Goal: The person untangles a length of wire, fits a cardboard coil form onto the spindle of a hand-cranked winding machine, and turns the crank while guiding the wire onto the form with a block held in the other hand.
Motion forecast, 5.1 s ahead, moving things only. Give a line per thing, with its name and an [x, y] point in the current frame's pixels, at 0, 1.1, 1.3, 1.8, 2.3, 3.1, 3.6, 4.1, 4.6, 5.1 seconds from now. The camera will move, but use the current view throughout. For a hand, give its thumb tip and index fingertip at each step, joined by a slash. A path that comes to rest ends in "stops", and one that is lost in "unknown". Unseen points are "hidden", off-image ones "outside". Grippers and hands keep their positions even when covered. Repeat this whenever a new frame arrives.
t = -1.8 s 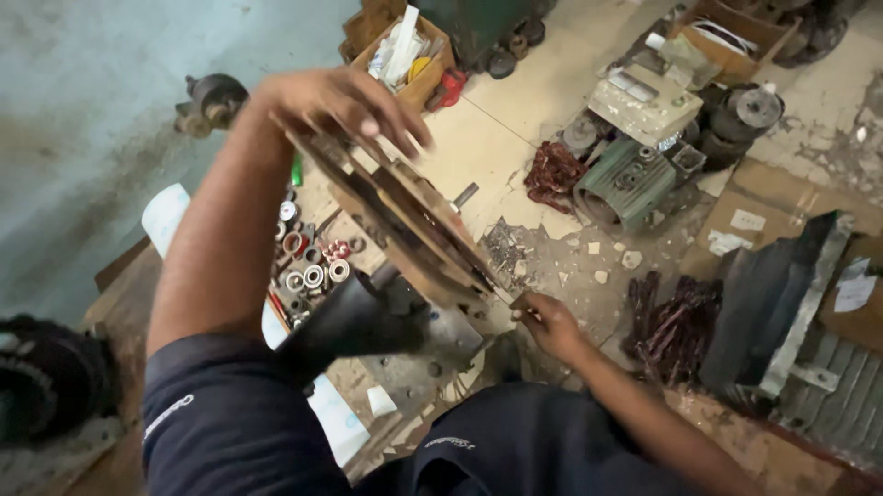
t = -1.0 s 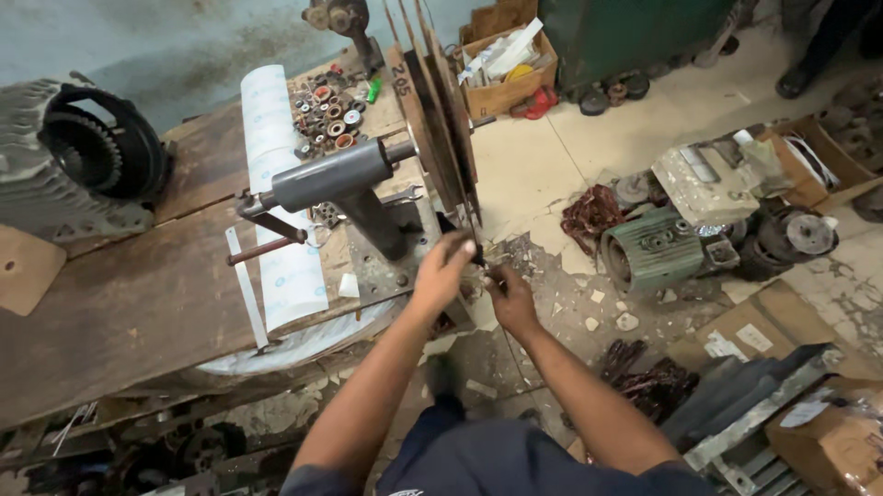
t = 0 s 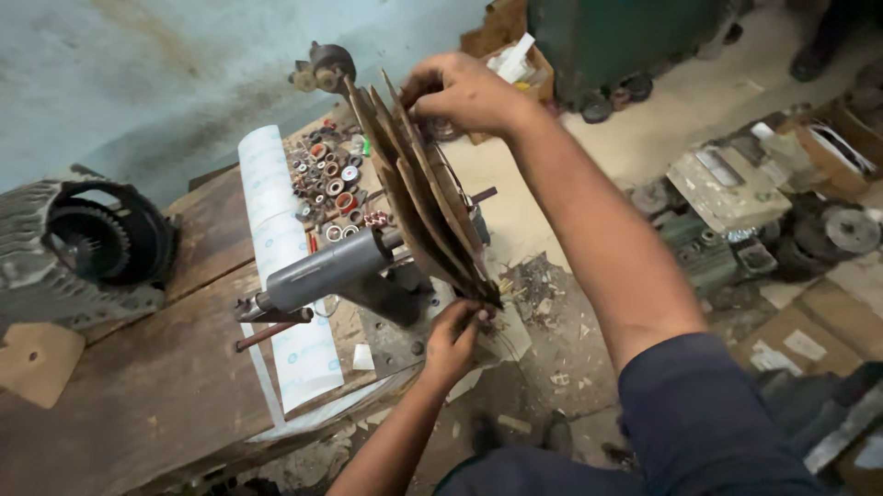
thin copper wire: [486, 306] [487, 304] [489, 303] [488, 299] [491, 291] hidden hidden [536, 404] [525, 396] [524, 387]
black wire guide pad: hidden hidden hidden hidden hidden hidden [507, 333] [495, 319] [502, 329] [492, 329]
left hand: [483, 315]/[488, 313] [484, 313]/[486, 311] [486, 313]/[485, 310] [491, 309]/[490, 302] [497, 301]/[497, 295] [518, 331]/[522, 321] [511, 335]/[508, 315] [521, 355]/[523, 351] [522, 360]/[526, 361] [523, 363]/[528, 359]
right hand: [418, 110]/[408, 100] [455, 141]/[461, 146] [466, 128]/[466, 140] [473, 106]/[473, 115] [557, 4]/[555, 30] [415, 281]/[410, 272] [538, 307]/[536, 290] [497, 360]/[490, 339] [496, 330]/[512, 322] [499, 324]/[494, 314]

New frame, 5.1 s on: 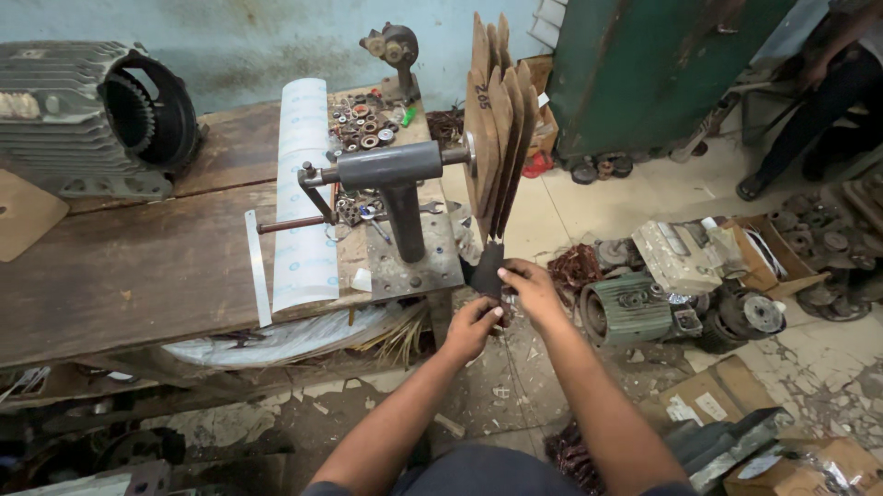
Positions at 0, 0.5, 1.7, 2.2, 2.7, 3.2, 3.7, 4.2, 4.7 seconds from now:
winding machine crank handle: [310, 215] [310, 215] [310, 215] [310, 215] [310, 215] [310, 215] [310, 215] [299, 193] [299, 189]
thin copper wire: [502, 325] [511, 288] hidden [515, 289] [513, 286] [512, 288] [516, 297] [513, 283] [515, 213]
black wire guide pad: [488, 271] [500, 216] [486, 232] [490, 223] [490, 221] [488, 221] [487, 231] [491, 234] [501, 235]
left hand: [506, 305]/[510, 305] [518, 317]/[522, 319] [503, 319]/[504, 303] [504, 274]/[501, 266] [509, 285]/[507, 279] [512, 306]/[512, 297] [516, 313]/[513, 305] [347, 187]/[322, 183] [325, 162]/[314, 160]
right hand: [496, 267]/[492, 261] [507, 198]/[504, 198] [495, 202]/[498, 195] [496, 199]/[496, 198] [498, 199]/[499, 202] [498, 198]/[500, 197] [494, 208]/[495, 209] [503, 220]/[503, 222] [513, 222]/[514, 221]

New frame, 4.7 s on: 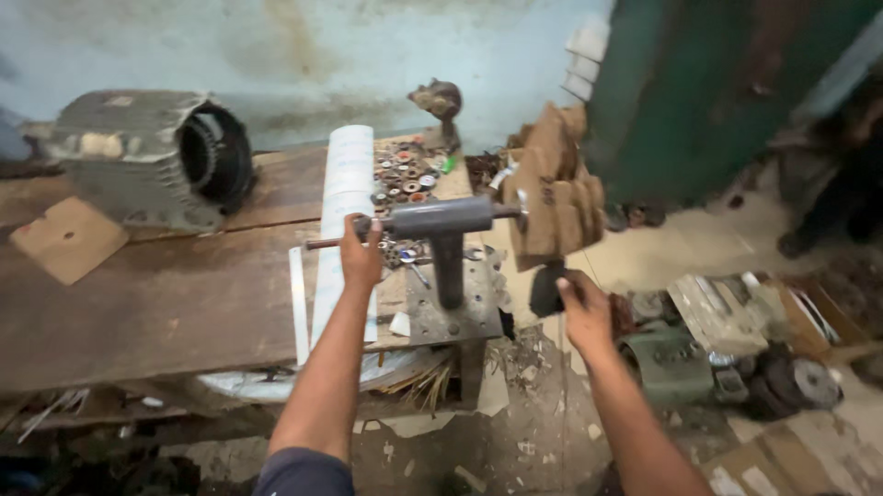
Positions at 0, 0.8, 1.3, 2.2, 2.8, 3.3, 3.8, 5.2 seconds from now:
winding machine crank handle: [352, 237] [348, 234] [364, 266] [363, 263] [365, 263] [368, 268] stops
thin copper wire: [563, 269] [574, 260] [570, 346] [567, 366] hidden hidden [569, 383] [560, 309]
black wire guide pad: [548, 291] [555, 294] [551, 278] [547, 293] [544, 293] [540, 299] [543, 296] [549, 357]
left hand: [380, 212]/[368, 210] [382, 262]/[365, 220] [377, 274]/[370, 256] [381, 286]/[366, 252] [375, 288]/[367, 268] [382, 288]/[377, 267] [370, 272]/[359, 268] [364, 277]/[360, 279]
right hand: [561, 279]/[561, 277] [566, 278]/[565, 281] [569, 263]/[567, 259] [559, 279]/[560, 280] [557, 275]/[560, 269] [551, 279]/[555, 277] [557, 284]/[559, 284] [559, 344]/[561, 341]

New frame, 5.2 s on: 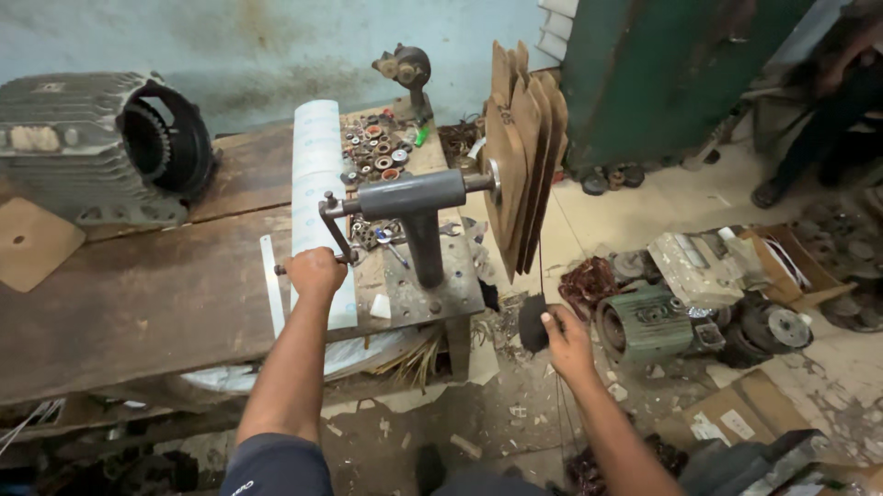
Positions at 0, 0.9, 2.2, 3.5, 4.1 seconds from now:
brown layered coil form: [523, 158] [518, 183] [528, 160] [515, 170] [516, 164]
winding machine crank handle: [339, 252] [313, 296] [343, 251] [339, 277] [292, 126]
thin copper wire: [541, 276] [546, 331] [549, 297] [549, 322] [552, 322]
black wire guide pad: [533, 324] [542, 382] [542, 370] stops
left hand: [338, 258]/[334, 261] [298, 304]/[297, 304] [343, 255]/[333, 258] [345, 301]/[326, 288] [280, 131]/[252, 83]
right hand: [541, 310]/[543, 307] [552, 369]/[553, 363] [550, 357]/[554, 353] [556, 365]/[557, 362] [559, 363]/[560, 359]

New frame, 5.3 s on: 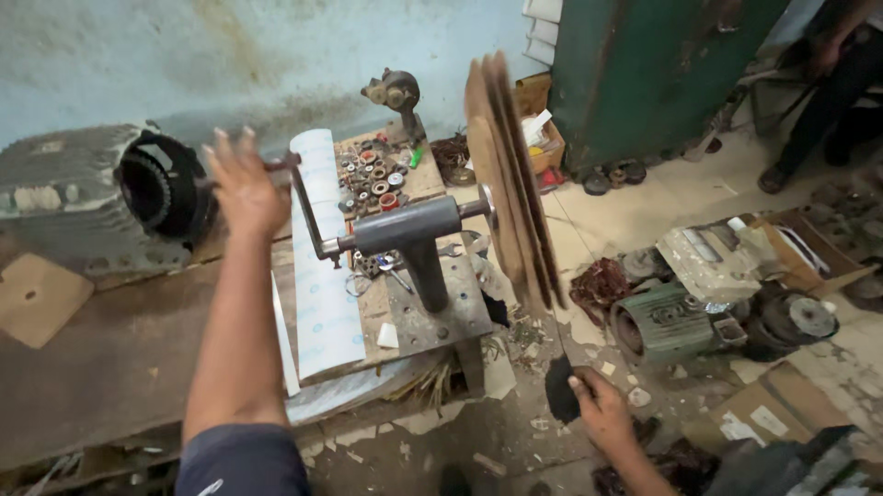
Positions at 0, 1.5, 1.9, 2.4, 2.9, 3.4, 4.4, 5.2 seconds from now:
winding machine crank handle: [291, 168] [343, 302] [268, 228] [337, 264] [271, 215] [334, 259] [342, 285] [329, 257]
black wire guide pad: [561, 390] [567, 408] [570, 414] [565, 416] [568, 414] [568, 412] [563, 409] [558, 411]
left hand: [282, 180]/[242, 123] [349, 320]/[335, 307] [247, 235]/[218, 223] [352, 285]/[328, 261] [249, 218]/[217, 199] [359, 302]/[323, 257] [355, 317]/[329, 288] [346, 281]/[311, 238]
right hand: [573, 378]/[574, 373] [579, 398]/[580, 391] [583, 402]/[584, 397] [576, 406]/[578, 403] [578, 401]/[579, 394] [578, 400]/[577, 400] [571, 398]/[570, 400] [567, 398]/[567, 394]

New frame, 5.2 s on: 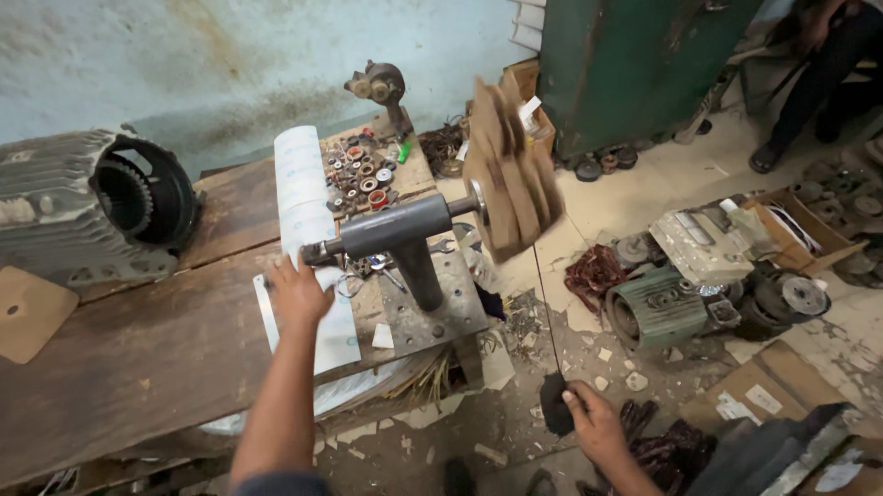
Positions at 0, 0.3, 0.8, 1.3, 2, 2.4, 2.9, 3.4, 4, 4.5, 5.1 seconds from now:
brown layered coil form: [510, 172] [512, 203] [507, 200] [515, 207] [502, 185] [514, 164] [499, 171] [511, 193] [493, 177] [516, 201] [503, 185]
winding machine crank handle: [317, 259] [307, 339] [304, 203] [288, 313] [338, 305] [258, 242] [277, 170] [309, 210] [337, 312] [284, 302] [290, 181]
thin copper wire: [548, 317] [556, 350] [553, 340] [560, 341] [553, 328] [552, 280] [551, 263] [563, 292] [536, 261] [563, 266] [552, 277]
black wire guide pad: [556, 404] [556, 407] [556, 397] [562, 406] [557, 389] [554, 348] [551, 306] [553, 333] [538, 309] [554, 315] [546, 323]
left hand: [337, 282]/[298, 240] [285, 364]/[268, 356] [290, 215]/[266, 175] [253, 334]/[237, 334] [343, 335]/[324, 316] [232, 257]/[203, 248] [261, 191]/[237, 157] [293, 223]/[280, 190] [333, 331]/[315, 326] [249, 325]/[233, 318] [294, 201]/[256, 161]
right hand: [565, 391]/[564, 386] [565, 393]/[567, 387] [562, 382]/[563, 376] [571, 389]/[568, 385] [566, 377]/[566, 372] [570, 340]/[571, 333] [568, 295]/[566, 290] [569, 321]/[570, 319] [550, 299]/[549, 294] [572, 303]/[571, 299] [561, 310]/[561, 304]

